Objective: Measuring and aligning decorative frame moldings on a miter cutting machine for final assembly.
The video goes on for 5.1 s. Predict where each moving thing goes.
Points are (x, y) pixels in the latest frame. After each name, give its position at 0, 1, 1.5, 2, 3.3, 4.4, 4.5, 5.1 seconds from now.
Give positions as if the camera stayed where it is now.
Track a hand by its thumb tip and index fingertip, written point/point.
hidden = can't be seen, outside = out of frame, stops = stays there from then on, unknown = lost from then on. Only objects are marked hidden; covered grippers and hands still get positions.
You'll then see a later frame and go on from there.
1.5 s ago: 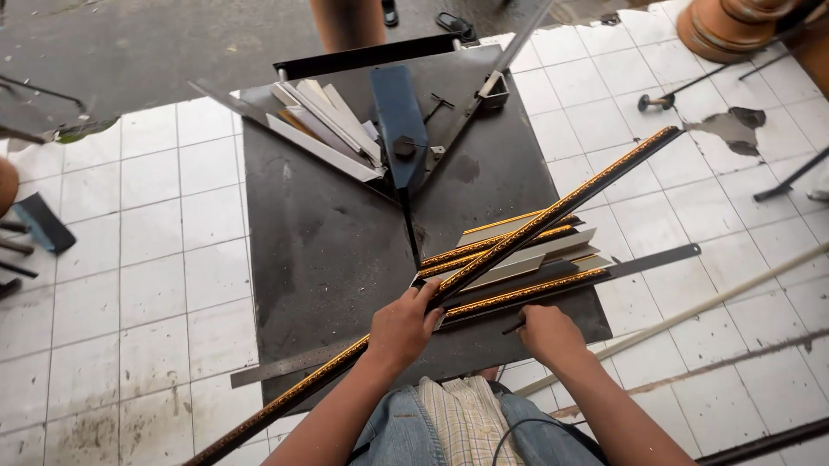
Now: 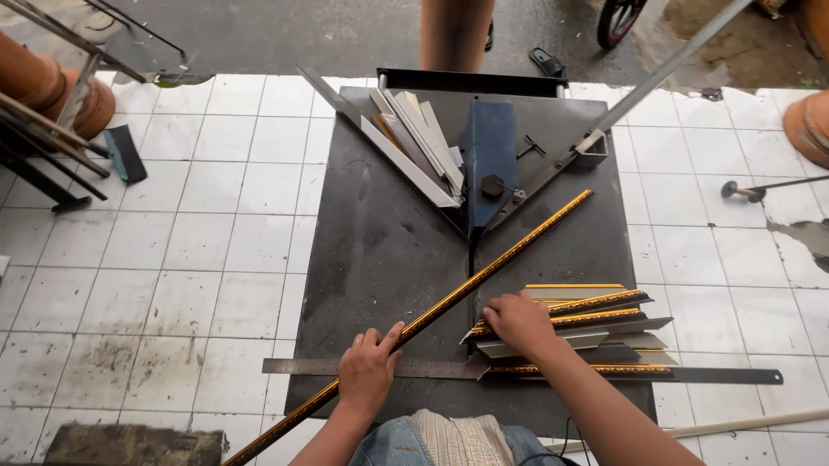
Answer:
long black and gold frame molding: (414, 328) (408, 333) (410, 328) (419, 310) (424, 296) (422, 294) (423, 293) (416, 298)
left hand: (396, 353)/(399, 324) (392, 351)/(399, 333) (402, 335)/(414, 325) (407, 323)/(418, 307) (429, 300)/(431, 288) (441, 299)/(435, 282) stops
right hand: (486, 308)/(491, 319) (491, 291)/(481, 276) (518, 280)/(510, 266) (511, 258)/(502, 232) (506, 260)/(509, 232) (503, 265)/(497, 236) stops

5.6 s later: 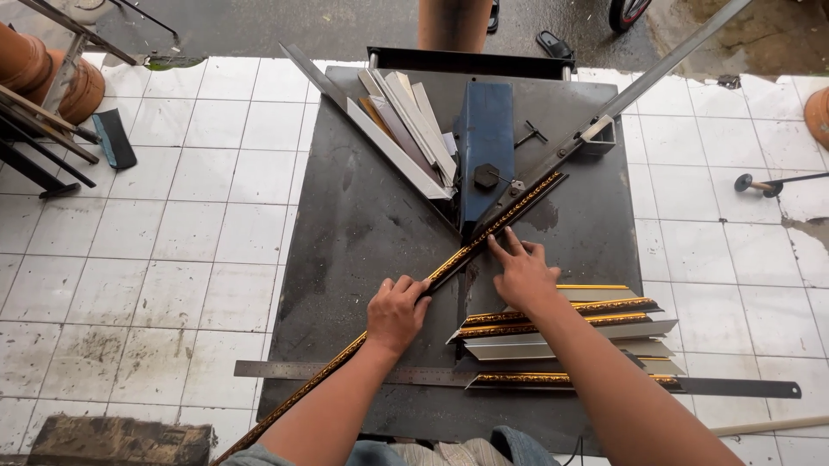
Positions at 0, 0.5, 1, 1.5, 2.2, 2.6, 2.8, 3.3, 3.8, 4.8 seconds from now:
long black and gold frame molding: (394, 313) (397, 311) (392, 282) (363, 331) (224, 369) (339, 371) (359, 385) (367, 393) (356, 380) (356, 380)
short black and gold molding piece: hidden hidden hidden (519, 203) (510, 226) stops
left hand: (427, 300)/(423, 290) (428, 297)/(427, 289) (429, 258)/(428, 251) (420, 299)/(427, 278) (459, 342)/(473, 313) (395, 398)/(400, 373) (403, 406)/(408, 384) (404, 418)/(407, 397) (407, 334)/(406, 313) (422, 291)/(392, 235)
right hand: (504, 277)/(492, 241) (518, 273)/(492, 243) (514, 233)/(489, 207) (514, 259)/(491, 232) (465, 336)/(471, 300) (564, 413)/(566, 385) (569, 425)/(572, 397) (524, 385)/(530, 369) (495, 314)/(493, 307) (491, 242)/(485, 238)

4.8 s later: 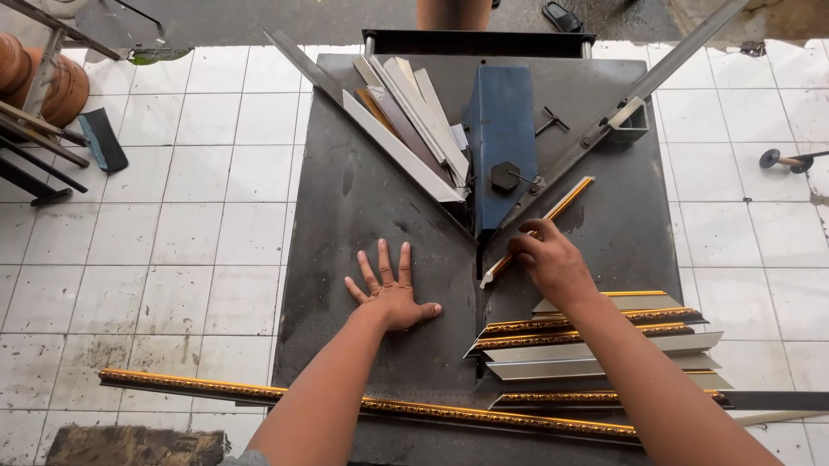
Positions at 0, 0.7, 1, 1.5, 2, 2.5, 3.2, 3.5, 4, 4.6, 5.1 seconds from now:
short black and gold molding piece: (538, 230) (532, 217) (537, 214) (536, 217) (535, 219) (535, 179) (536, 205) (538, 211) (537, 223) (536, 214) (536, 213)
left hand: (442, 309)/(405, 246) (441, 309)/(404, 245) (440, 308)/(405, 245) (441, 310)/(406, 245) (443, 313)/(406, 247) (442, 271)/(407, 210) (443, 298)/(407, 235) (442, 303)/(405, 240) unknown
right hand: (517, 250)/(510, 246) (510, 243)/(536, 215) (510, 242)/(541, 209) (504, 250)/(537, 219) (506, 253)/(540, 214) (502, 215)/(538, 176) (502, 241)/(539, 202) (500, 247)/(523, 218) (516, 249)/(515, 237) (525, 237)/(536, 206) (513, 235)/(546, 202)

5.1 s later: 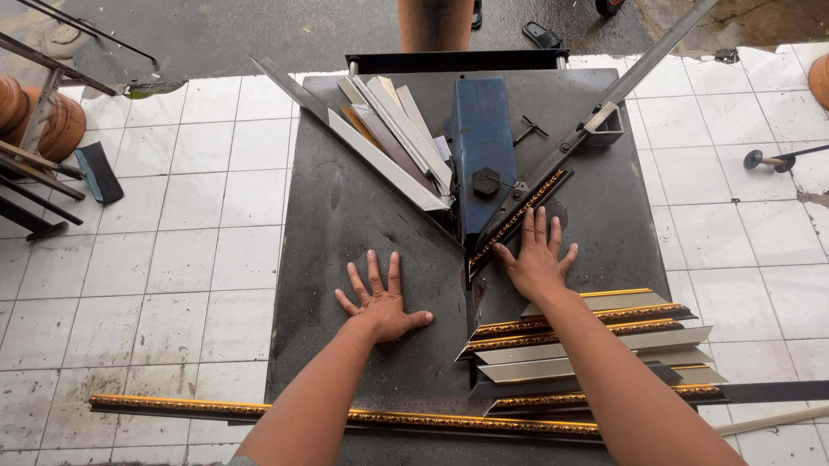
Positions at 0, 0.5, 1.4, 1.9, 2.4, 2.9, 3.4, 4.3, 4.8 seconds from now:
short black and gold molding piece: (519, 221) (519, 222) (516, 185) (518, 211) (518, 216) (518, 217) (517, 188) (515, 214) (518, 225)
left hand: (433, 318)/(394, 255) (432, 318)/(393, 255) (429, 277)/(392, 220) (431, 307)/(392, 244) (430, 314)/(391, 252) (431, 315)/(393, 253) (429, 284)/(391, 224) (429, 309)/(389, 247) (427, 309)/(389, 248)
right hand: (497, 244)/(528, 211) (498, 245)/(528, 211) (492, 209)/(523, 179) (494, 236)/(528, 203) (496, 241)/(527, 209) (496, 243)/(528, 211) (494, 212)/(525, 182) (497, 240)/(524, 207) (499, 253)/(493, 251)

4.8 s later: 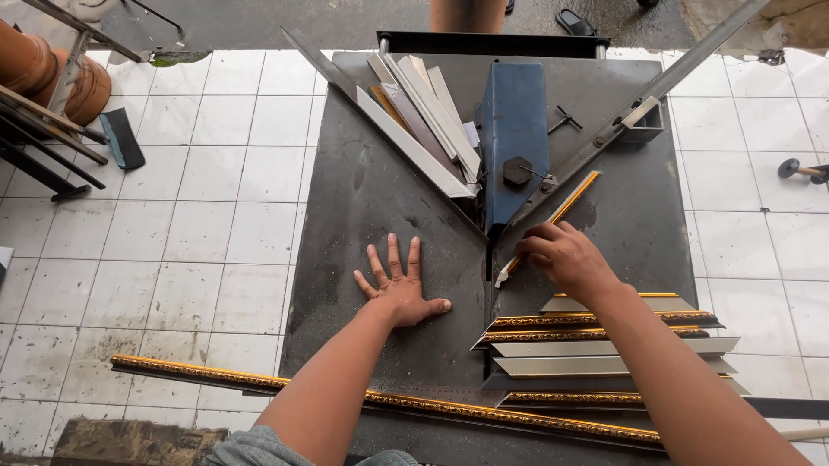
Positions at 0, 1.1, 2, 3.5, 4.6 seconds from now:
short black and gold molding piece: (548, 228) (547, 211) (547, 215) (549, 204) (543, 216)
right hand: (525, 255)/(520, 252) (534, 225)/(567, 199) (526, 234)/(561, 202) (527, 225)/(564, 192) (527, 238)/(547, 203)

